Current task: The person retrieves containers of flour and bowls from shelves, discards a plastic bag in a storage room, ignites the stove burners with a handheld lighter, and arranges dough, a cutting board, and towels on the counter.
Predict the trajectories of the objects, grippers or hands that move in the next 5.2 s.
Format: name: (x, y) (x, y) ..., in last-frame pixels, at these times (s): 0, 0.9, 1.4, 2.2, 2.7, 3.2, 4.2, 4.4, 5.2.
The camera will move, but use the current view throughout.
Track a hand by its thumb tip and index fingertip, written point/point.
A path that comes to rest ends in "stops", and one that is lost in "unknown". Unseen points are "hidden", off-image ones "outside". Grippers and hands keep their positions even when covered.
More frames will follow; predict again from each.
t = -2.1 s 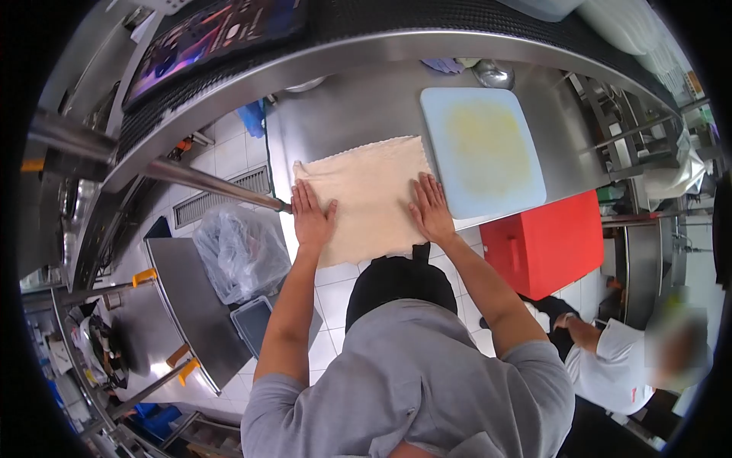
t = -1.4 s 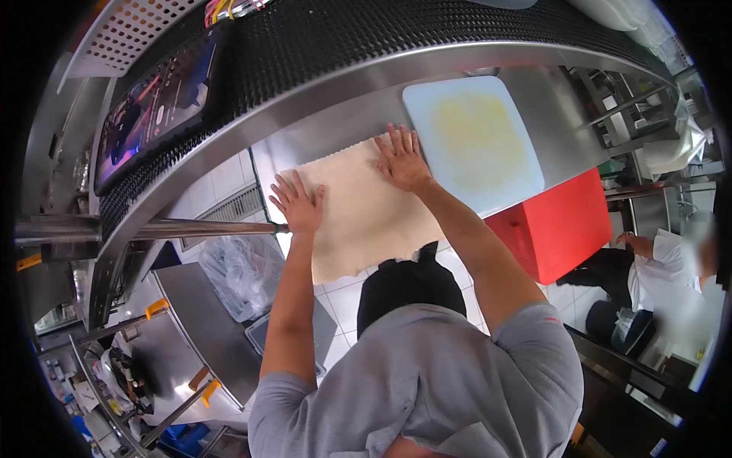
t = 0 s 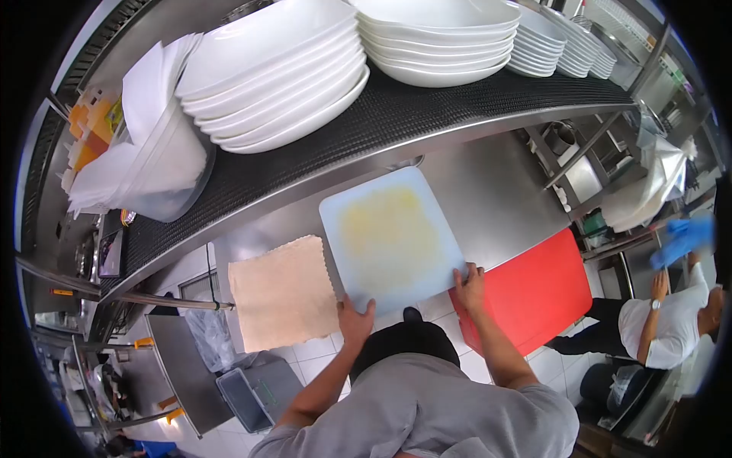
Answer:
pale blue cutting board: (391, 240) (422, 259) (271, 285) (268, 307) (265, 299) (268, 294) (301, 314) stops
small steel bowl: (406, 163) (406, 163) (406, 163) (406, 163) (406, 163) (406, 163) (357, 209) (342, 226) (342, 226)
long green towel: (363, 144) (363, 144) (363, 144) (363, 144) (363, 144) (363, 144) (366, 156) (367, 159) (485, 266)
left hand: (371, 303)/(346, 295) (355, 261)/(357, 253) (239, 337)/(238, 325) (253, 373)/(252, 375) (267, 355)/(256, 329) (267, 354)/(255, 327) (387, 136)/(381, 114) (377, 131)/(367, 119) (442, 280)/(441, 274)
right hand: (456, 271)/(467, 266) (472, 288)/(465, 285) (326, 287)/(336, 277) (335, 302)/(350, 286) (317, 341)/(304, 310) (312, 345)/(304, 311) (390, 215)/(387, 193) (425, 223)/(424, 205) (521, 281)/(514, 279)

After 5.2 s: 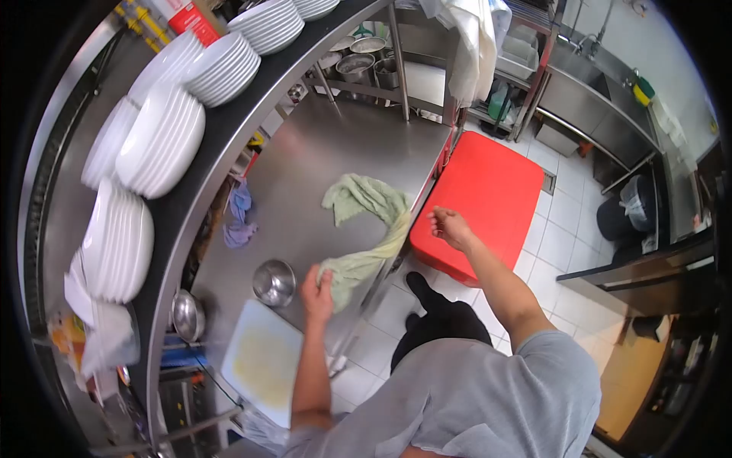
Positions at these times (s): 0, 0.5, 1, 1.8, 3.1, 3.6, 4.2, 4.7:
long green towel: (372, 229) (447, 205) (594, 187) (558, 216) (680, 285) (657, 271) (644, 236) (599, 208)
left hand: (332, 270)/(331, 266) (379, 190)/(354, 169) (438, 79)/(448, 75) (466, 165)/(476, 169) (691, 203)/(689, 194) (652, 183)/(648, 182) (586, 219)/(586, 179) (535, 144)/(529, 135)
right hand: (429, 210)/(423, 214) (468, 109)/(454, 106) (626, 96)/(617, 101) (591, 183)/(587, 181) (687, 198)/(682, 189) (660, 200)/(648, 161) (637, 177)/(635, 169) (621, 141)/(619, 130)

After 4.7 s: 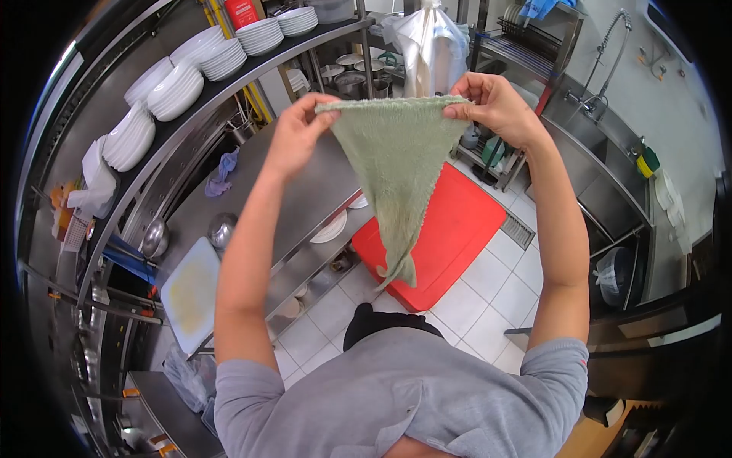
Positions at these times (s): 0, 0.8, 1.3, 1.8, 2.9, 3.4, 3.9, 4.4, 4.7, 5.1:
long green towel: (396, 166) (384, 153) (415, 177) (262, 216) (220, 263) (215, 340) (216, 358) (236, 281) (309, 237) (305, 217)
left hand: (337, 112)/(341, 108) (378, 81)/(365, 56) (406, 98)/(399, 86) (258, 72)/(243, 58) unknown
right hand: (445, 111)/(453, 104) (378, 54)/(386, 50) (433, 76)/(431, 77) (358, 286)/(357, 274) (346, 277)/(337, 269) (329, 318)/(323, 316) (325, 310)/(326, 306) (385, 243)/(386, 238) (453, 215)/(453, 210) (411, 224)/(413, 221)

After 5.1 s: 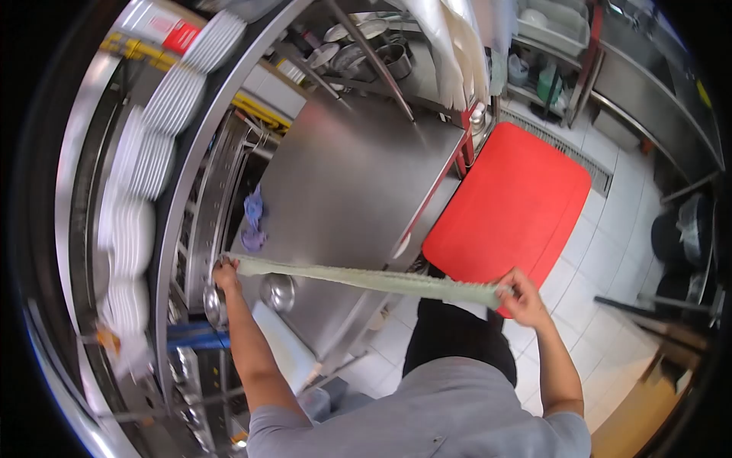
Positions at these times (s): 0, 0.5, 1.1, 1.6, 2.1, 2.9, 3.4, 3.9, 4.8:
long green towel: (360, 278) (352, 211) (385, 165) (385, 166) (371, 154) stops
purple cloth: (253, 238) (253, 238) (253, 238) (253, 238) (253, 238) (253, 238) (253, 238) (253, 238) (321, 228)
blue and purple cloth: (254, 207) (254, 207) (254, 207) (254, 207) (254, 207) (254, 207) (254, 207) (254, 207) (365, 209)
left hand: (224, 254)/(225, 255) (260, 151)/(261, 152) (295, 103)/(294, 106) (301, 101)/(296, 104) (311, 117)/(304, 109) (319, 124)/(309, 119) (350, 140)/(335, 127) (273, 190)/(253, 190) (318, 234)/(307, 224)
right hand: (499, 290)/(501, 285) (429, 197)/(431, 197) (460, 161)/(462, 165) (457, 162)/(461, 166) (393, 173)/(399, 149) (381, 180)/(393, 154) (384, 186)/(393, 155) (410, 225)/(419, 204) (350, 248)/(347, 234)

